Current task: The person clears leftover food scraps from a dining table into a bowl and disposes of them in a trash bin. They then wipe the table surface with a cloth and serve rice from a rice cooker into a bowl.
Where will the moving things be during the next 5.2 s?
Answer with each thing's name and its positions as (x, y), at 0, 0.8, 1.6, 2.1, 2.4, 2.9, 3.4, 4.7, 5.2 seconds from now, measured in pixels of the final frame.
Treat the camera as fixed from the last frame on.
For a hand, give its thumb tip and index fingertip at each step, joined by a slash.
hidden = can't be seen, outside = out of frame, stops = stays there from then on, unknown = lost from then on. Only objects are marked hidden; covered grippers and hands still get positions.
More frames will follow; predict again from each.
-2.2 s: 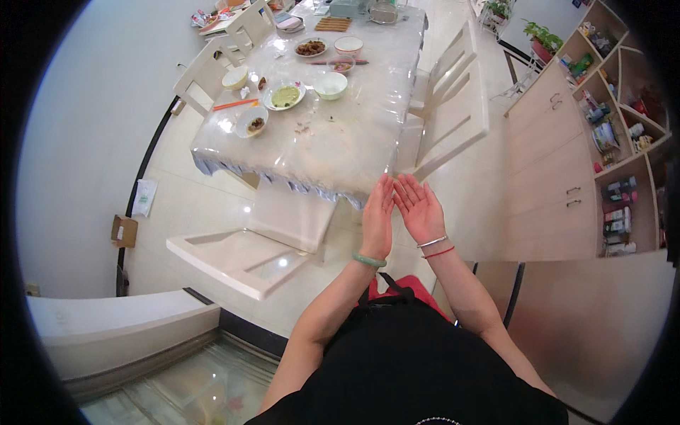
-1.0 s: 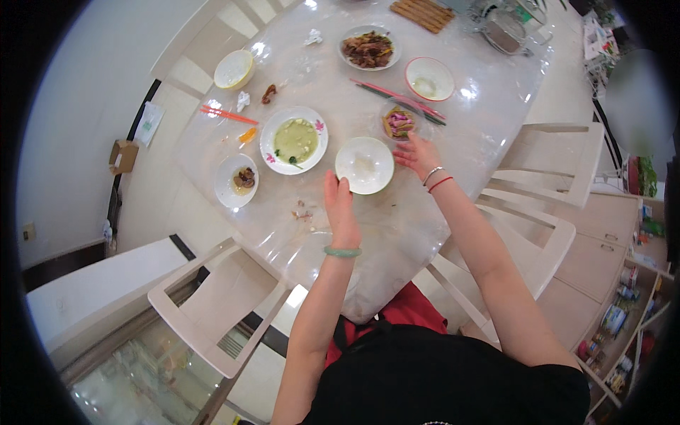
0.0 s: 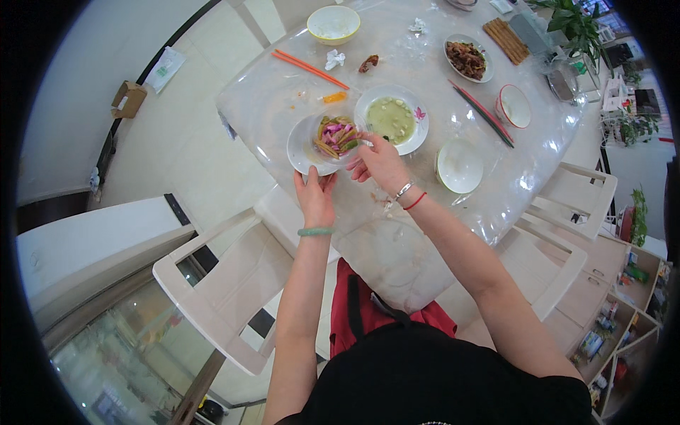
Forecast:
plain white bowl: (311, 148) (371, 107) (337, 132) (325, 163) (325, 165) (324, 165) (324, 164) (323, 165) (330, 164)
clear plastic food tub: (336, 136) (416, 128) (432, 112) (417, 102) (409, 99) (404, 95) (408, 97) (355, 142) (380, 133)
left hand: (311, 165)/(303, 159) (370, 138)/(338, 114) (326, 161)/(303, 151) (318, 188)/(309, 173) (319, 191)/(312, 177) (318, 191)/(312, 178) (319, 190)/(310, 177) (320, 189)/(311, 177) (334, 196)/(340, 194)
right hand: (362, 149)/(358, 136) (427, 150)/(424, 140) (433, 136)/(439, 124) (429, 125)/(438, 98) (425, 120)/(431, 89) (427, 114)/(427, 83) (431, 113)/(435, 83) (381, 141)/(378, 140) (396, 142)/(396, 139)

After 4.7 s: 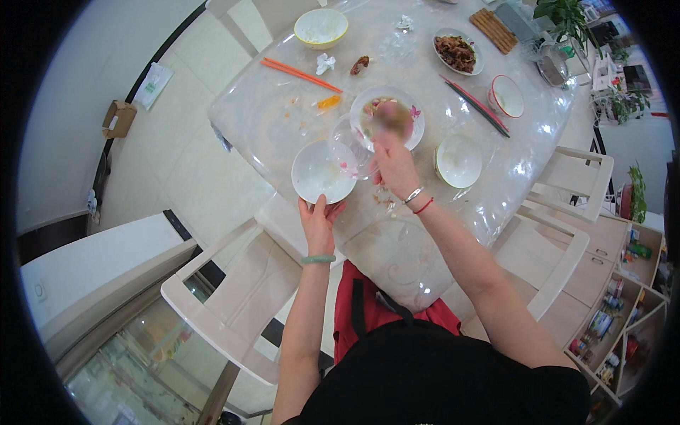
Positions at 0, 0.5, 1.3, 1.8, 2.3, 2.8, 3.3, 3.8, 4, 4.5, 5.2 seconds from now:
clear plastic food tub: (355, 148) (379, 136) (459, 110) stops
red-rimmed bowl: (507, 97) (507, 97) (507, 97) (505, 97) (513, 116) (476, 160) (468, 148) stops
yellow-rimmed bowl: (321, 29) (321, 29) (321, 29) (321, 29) (321, 29) (321, 29) (321, 29) (321, 29) (321, 28) (377, 62) (469, 163)
left hand: (321, 196)/(311, 185) (336, 202)/(341, 199) (428, 155)/(418, 144) (429, 151)/(422, 144) (425, 148)/(421, 142) (429, 155)/(428, 147) (425, 153)/(418, 143) (319, 69)/(318, 72) (304, 67)/(304, 71) (327, 77)/(330, 68) (434, 170)/(429, 157)
right hand: (379, 143)/(376, 142) (394, 143)/(393, 140) (465, 111)/(462, 118) (507, 113)/(496, 115) (514, 134)/(505, 136) (481, 172)/(475, 156) (486, 154)/(490, 141) (350, 38)/(345, 51) (337, 38)/(333, 49) (408, 75)/(400, 86) (477, 176)/(480, 159)

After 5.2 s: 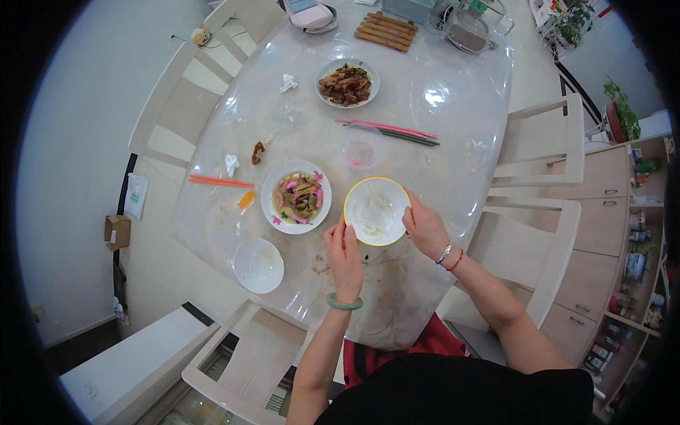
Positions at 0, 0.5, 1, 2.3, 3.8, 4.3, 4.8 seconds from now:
clear plastic food tub: (361, 152) (361, 152) (361, 152) (264, 264) stops
plate of braised meat: (346, 84) (346, 84) (346, 84) (346, 84) (346, 84) (349, 80) (361, 80)
left hand: (349, 230)/(345, 215) (354, 228)/(346, 215) (338, 185)/(328, 172) (240, 289)/(240, 278) (315, 204)/(317, 192) (315, 224)/(317, 215) (322, 230)/(324, 221)
right hand: (406, 211)/(406, 189) (406, 213)/(409, 189) (401, 156)/(401, 151) (282, 259)/(279, 241) (365, 129)/(357, 134) (355, 103)/(346, 108) (370, 106)/(365, 114)

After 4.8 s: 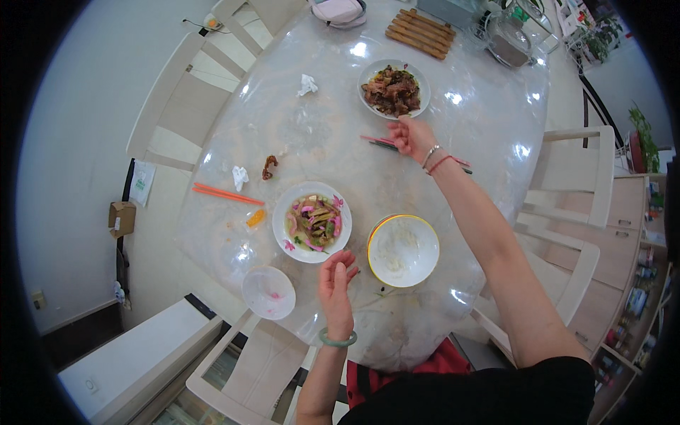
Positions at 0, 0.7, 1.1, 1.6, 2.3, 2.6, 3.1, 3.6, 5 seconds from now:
plain white bowl: (268, 293) (268, 293) (268, 293) (268, 293) (268, 293) (268, 293) (268, 293) (269, 290) (320, 292)
clear plastic food tub: (269, 292) (269, 292) (269, 292) (269, 292) (269, 292) (269, 292) (269, 292) (270, 288) (321, 290)
pink and dark green chopsticks: (409, 150) (414, 174) (340, 181) (261, 236) (258, 235) (239, 263) (336, 327) (347, 332) (353, 339)
orange chopsticks: (228, 195) (228, 195) (228, 195) (231, 194) (232, 200) (250, 230) (362, 285) (359, 284) (371, 254)
left hand: (339, 265)/(341, 252) (357, 257)/(355, 240) (330, 223)/(332, 210) (230, 201)/(222, 185) (231, 215)/(225, 210) (247, 230)/(250, 228) (325, 300)/(333, 295) (275, 299)/(270, 288) (305, 298)/(306, 276)
right hand: (400, 120)/(393, 128) (425, 171)/(426, 161) (389, 170)/(395, 167) (272, 228)/(268, 230) (264, 232)/(265, 227) (248, 256)/(257, 245) (347, 296)/(351, 301) (351, 304)/(355, 299) (375, 276)/(382, 272)

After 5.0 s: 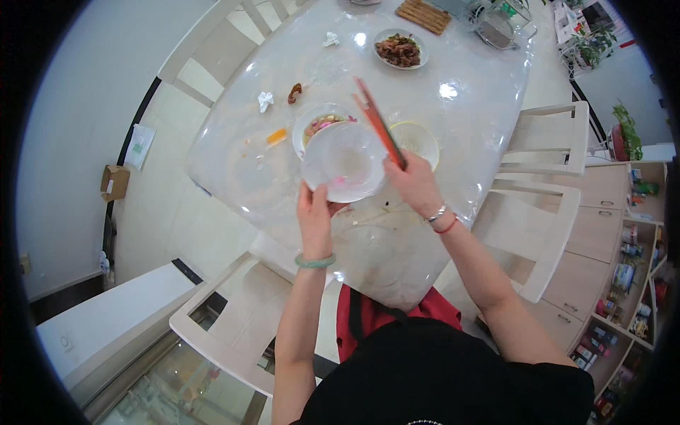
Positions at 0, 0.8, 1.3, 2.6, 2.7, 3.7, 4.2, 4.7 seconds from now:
plain white bowl: (344, 163) (411, 148) (408, 149) (313, 408) (312, 411) outside outside outside
clear plastic food tub: (345, 161) (411, 147) (408, 148) (311, 408) (311, 412) outside outside outside
pink and dark green chopsticks: (391, 145) (451, 145) (445, 156) (304, 372) (301, 376) outside outside outside
orange chopsticks: (386, 142) (448, 143) (443, 155) (300, 383) (298, 387) outside outside outside
left hand: (323, 186)/(324, 171) (385, 159)/(378, 138) (367, 134)/(381, 136) (296, 420)/(294, 395) (298, 424)/(295, 400) outside outside outside
right hand: (389, 162)/(393, 166) (436, 155)/(442, 171) (438, 140)/(434, 163) (301, 364)/(326, 367) (298, 370)/(321, 371) outside outside outside

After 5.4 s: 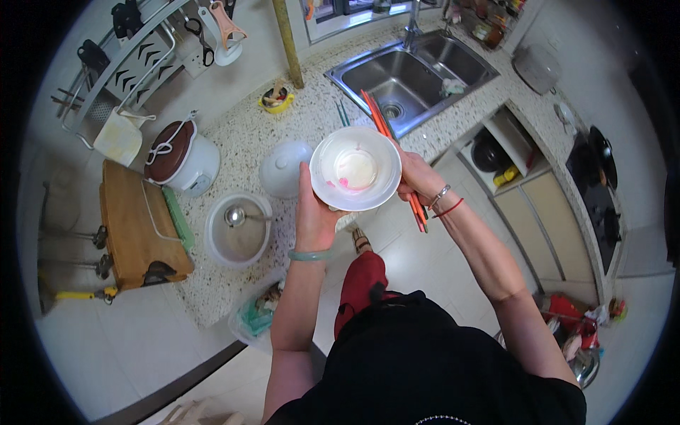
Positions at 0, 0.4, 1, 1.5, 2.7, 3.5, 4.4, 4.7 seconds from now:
plain white bowl: (355, 169) (317, 108) (304, 104) stops
clear plastic food tub: (355, 169) (321, 114) (308, 111) (303, 110) (303, 110) (303, 103) (263, 309) (264, 305)
pink and dark green chopsticks: (397, 151) (350, 102) (332, 101) (347, 127) (334, 125) stops
orange chopsticks: (392, 149) (345, 101) (329, 101) (342, 129) (328, 128) stops
left hand: (303, 164)/(334, 156) (284, 121)/(309, 119) (276, 118)/(294, 118) (275, 147)/(292, 152) (314, 179)/(306, 188) (295, 136)/(282, 141) (273, 322)/(269, 323) (265, 327)/(252, 334)
right hand: (392, 136)/(388, 173) (346, 99)/(349, 122) (330, 97)/(333, 117) (337, 132)/(340, 131) (325, 97)/(328, 107) (328, 98)/(319, 83) (287, 303)/(265, 297) (282, 307)/(283, 305)

